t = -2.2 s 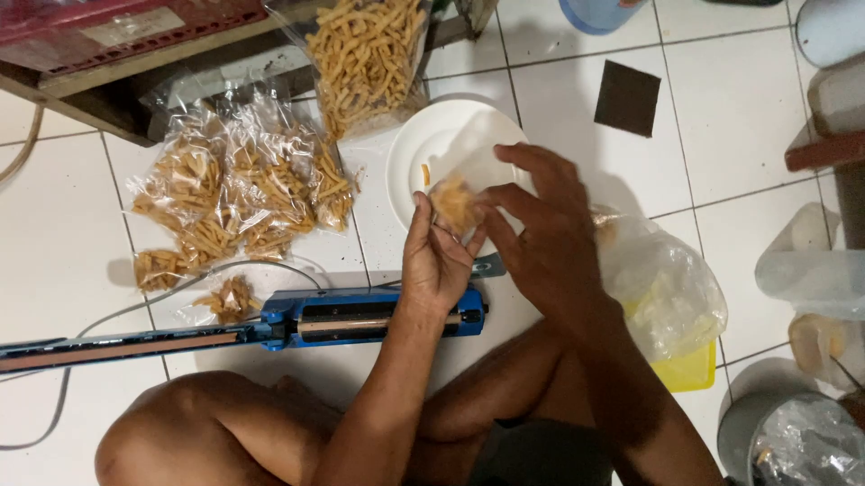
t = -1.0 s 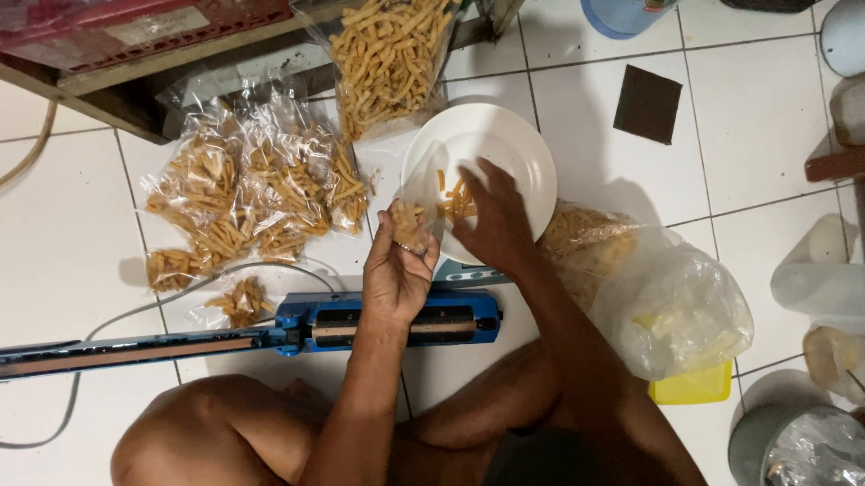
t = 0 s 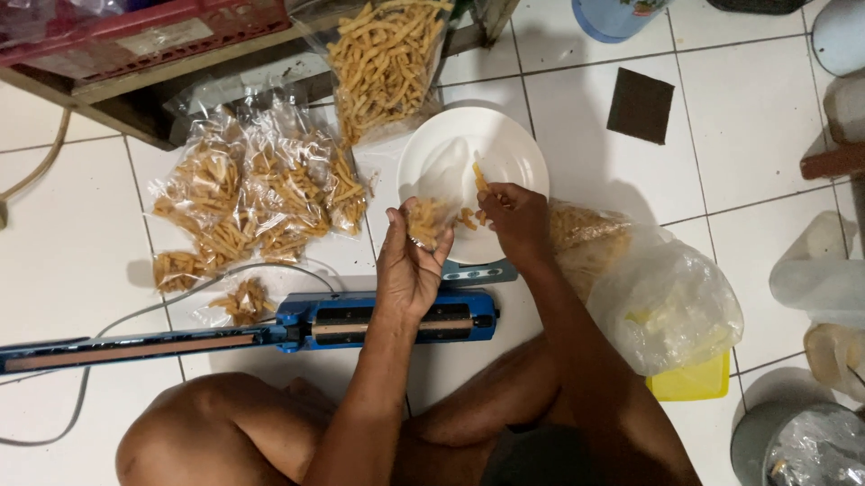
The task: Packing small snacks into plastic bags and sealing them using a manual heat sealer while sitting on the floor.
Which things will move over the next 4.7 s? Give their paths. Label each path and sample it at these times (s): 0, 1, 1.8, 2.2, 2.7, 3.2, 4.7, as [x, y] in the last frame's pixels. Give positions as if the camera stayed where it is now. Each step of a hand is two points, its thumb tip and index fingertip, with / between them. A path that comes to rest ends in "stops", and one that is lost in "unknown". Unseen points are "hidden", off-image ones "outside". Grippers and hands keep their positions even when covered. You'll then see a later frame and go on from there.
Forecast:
small clear bag of snack sticks: [430, 216] [468, 224] [411, 216] [417, 221] [429, 223] [448, 218] [410, 228]
few loose snack sticks: [480, 189] [520, 203] [454, 197] [466, 201] [477, 200] [498, 198] [440, 202]
left hand: [391, 210]/[413, 199] [452, 217]/[460, 201] [385, 221]/[398, 206] [390, 224]/[403, 211] [401, 219]/[413, 211] [418, 210]/[430, 207] [380, 222]/[395, 205]
right hand: [481, 196]/[485, 190] [508, 212]/[501, 199] [461, 206]/[462, 194] [479, 218]/[477, 185] [466, 214]/[469, 204] [498, 190]/[502, 182] [449, 220]/[442, 180]

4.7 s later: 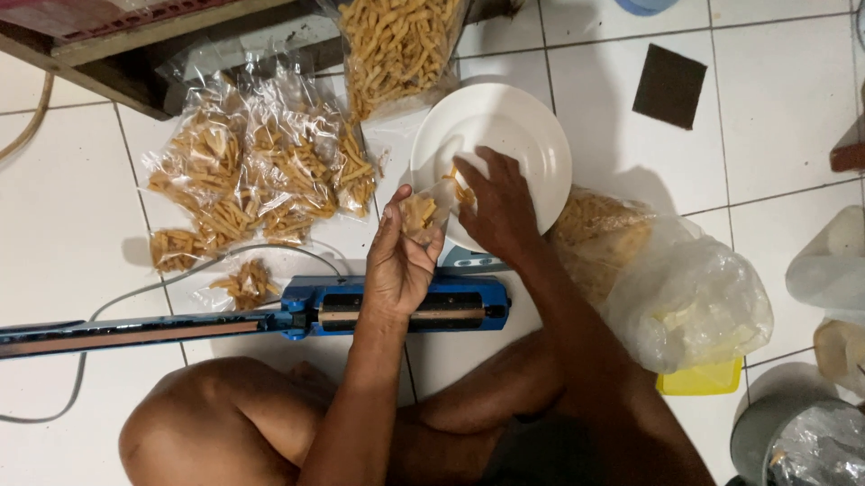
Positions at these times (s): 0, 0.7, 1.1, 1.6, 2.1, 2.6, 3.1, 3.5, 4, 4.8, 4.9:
small clear bag of snack sticks: [423, 212] [429, 216] [477, 213] [479, 206] [428, 205] [450, 221] [482, 192] [476, 339] [439, 370] [441, 423] [430, 424]
few loose snack sticks: [462, 189] [483, 171] [536, 186] hidden hidden hidden hidden hidden hidden hidden hidden
left hand: [392, 205]/[408, 187] [402, 210]/[412, 192] [452, 205]/[459, 196] [445, 199]/[459, 199] [396, 195]/[409, 189] [421, 208]/[434, 202] [427, 222]/[402, 187] [436, 319]/[455, 280] [399, 344]/[426, 351] [375, 376]/[416, 357] [374, 390]/[359, 349]
right hand: [463, 204]/[457, 161] [480, 180]/[483, 173] [538, 188]/[540, 178] [549, 224]/[534, 188] [479, 153]/[486, 151] [506, 232]/[479, 213] [489, 204]/[491, 211] [506, 380]/[498, 385] [502, 322]/[510, 322] [475, 483]/[467, 471] [459, 452]/[455, 441]

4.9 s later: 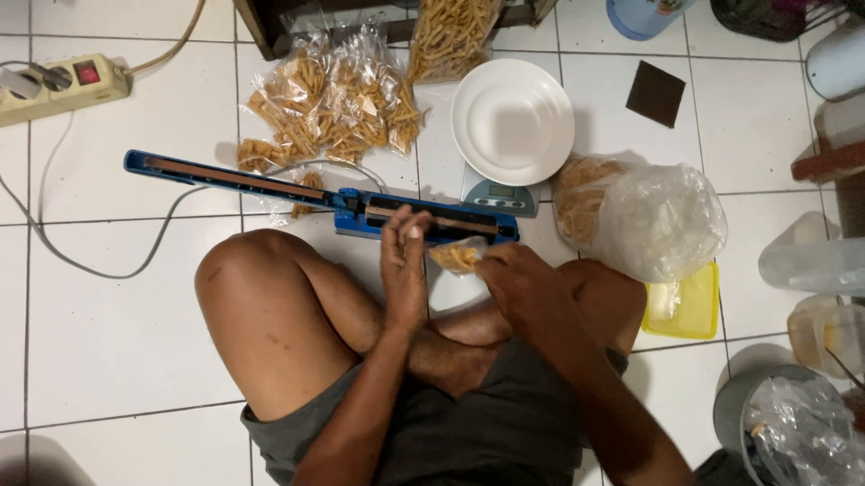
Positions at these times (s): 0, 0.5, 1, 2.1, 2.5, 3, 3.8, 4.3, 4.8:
small clear bag of snack sticks: [458, 255] [474, 271] [478, 264] [466, 267] [451, 277] [440, 264] [435, 252] stops
blue heat sealer: [395, 220] [395, 220] [395, 220] [395, 220] [395, 220] [395, 220] [415, 225] stops
left hand: [416, 229]/[405, 206] [499, 289]/[496, 265] [476, 246]/[484, 240] [455, 244]/[463, 251] [440, 257]/[443, 262] [432, 245]/[437, 252] [424, 251]/[426, 252] [416, 233]/[425, 237] [419, 233]/[427, 237]
right hand: [480, 277]/[476, 274] [505, 256]/[497, 271] [497, 264]/[493, 260] [470, 248]/[476, 245] [466, 243]/[459, 257] [444, 240]/[445, 241] [285, 203]/[273, 176] [500, 191]/[518, 176] [463, 192]/[480, 212]

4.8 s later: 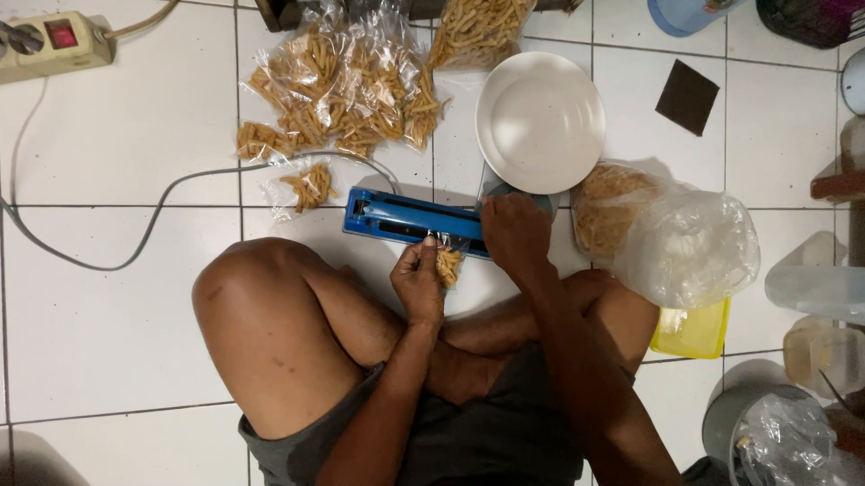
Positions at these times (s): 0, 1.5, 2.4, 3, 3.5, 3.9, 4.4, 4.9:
small clear bag of snack sticks: [449, 262] [454, 260] [438, 175] hidden hidden hidden hidden hidden
large translucent bag of snacks: [670, 238] [670, 238] [670, 238] [670, 238] [691, 232] [688, 233] [684, 240] [698, 234]
left hand: [430, 239]/[438, 243] [433, 242]/[441, 243] [405, 224]/[384, 194] [453, 208]/[449, 167] [669, 249]/[651, 189] [695, 247]/[654, 202] [681, 231]/[644, 205] [692, 236]/[685, 203]
right hand: [481, 200]/[497, 221] [546, 234]/[520, 190] [436, 175]/[443, 176] [460, 221]/[436, 205] [645, 245]/[649, 247] [601, 206]/[610, 211] [600, 219]/[616, 227] [645, 228]/[670, 243]

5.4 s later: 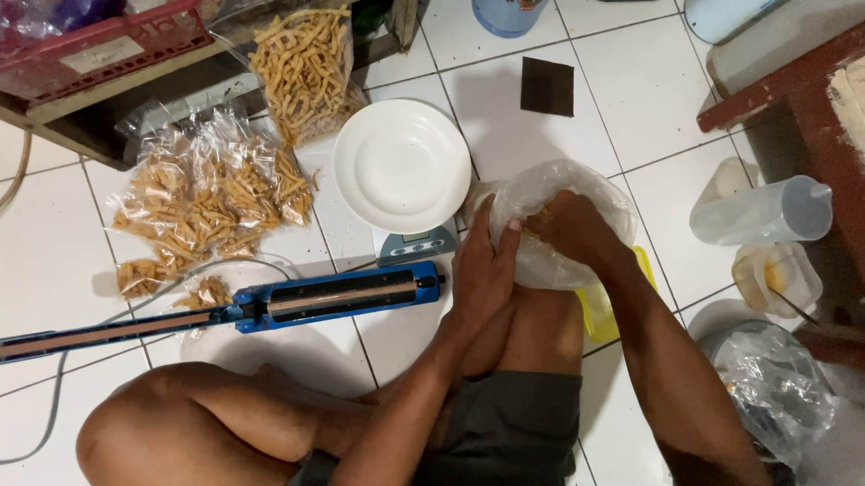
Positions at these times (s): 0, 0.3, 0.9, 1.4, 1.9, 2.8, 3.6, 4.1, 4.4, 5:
large translucent bag of snacks: [554, 223] [548, 224] [552, 238] [552, 238] [552, 238] [552, 238] [552, 238] [552, 238] [552, 238] [557, 191]
handful of snack sticks: [542, 216] [554, 218] [404, 168] stops
left hand: [511, 215]/[490, 194] [507, 229]/[474, 200] [375, 237]/[374, 215] [377, 242]/[376, 221] [388, 253]/[386, 232] [410, 265]/[410, 243] [404, 248]/[404, 228] [371, 184]/[349, 154] [393, 208]/[379, 174] [512, 199]/[494, 161]
right hand: [511, 222]/[538, 239] [536, 233]/[542, 235] [390, 176]/[395, 174] [407, 158]/[415, 148] [407, 152]/[403, 141] [507, 188]/[510, 191] [451, 205]/[440, 198] [427, 185]/[418, 165] [418, 281]/[430, 239] [599, 193]/[601, 194]

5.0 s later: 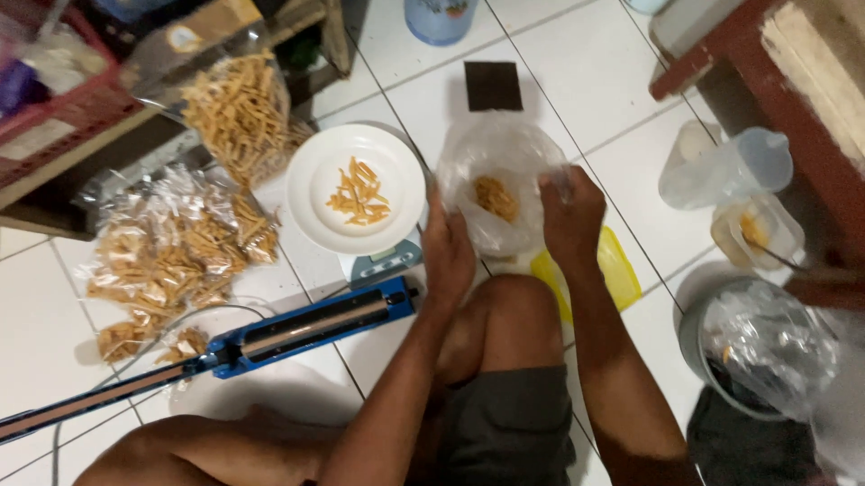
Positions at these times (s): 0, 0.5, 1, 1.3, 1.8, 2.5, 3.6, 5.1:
small empty clear plastic bag: hidden hidden [565, 260] [567, 274] [565, 252] [513, 309] [337, 318] [346, 325]
left hand: [453, 202]/[431, 168] [580, 291]/[569, 254] [544, 285]/[526, 262] [570, 284]/[544, 263] [559, 282]/[540, 272] [491, 308]/[493, 302] [310, 311]/[297, 299] [336, 327]/[346, 325]
right hand: [544, 181]/[547, 181] [558, 278]/[569, 267] [555, 277]/[572, 267] [571, 264]/[570, 270] [558, 262]/[559, 259] [544, 284]/[546, 280] [365, 313]/[372, 325] [354, 327]/[355, 320]

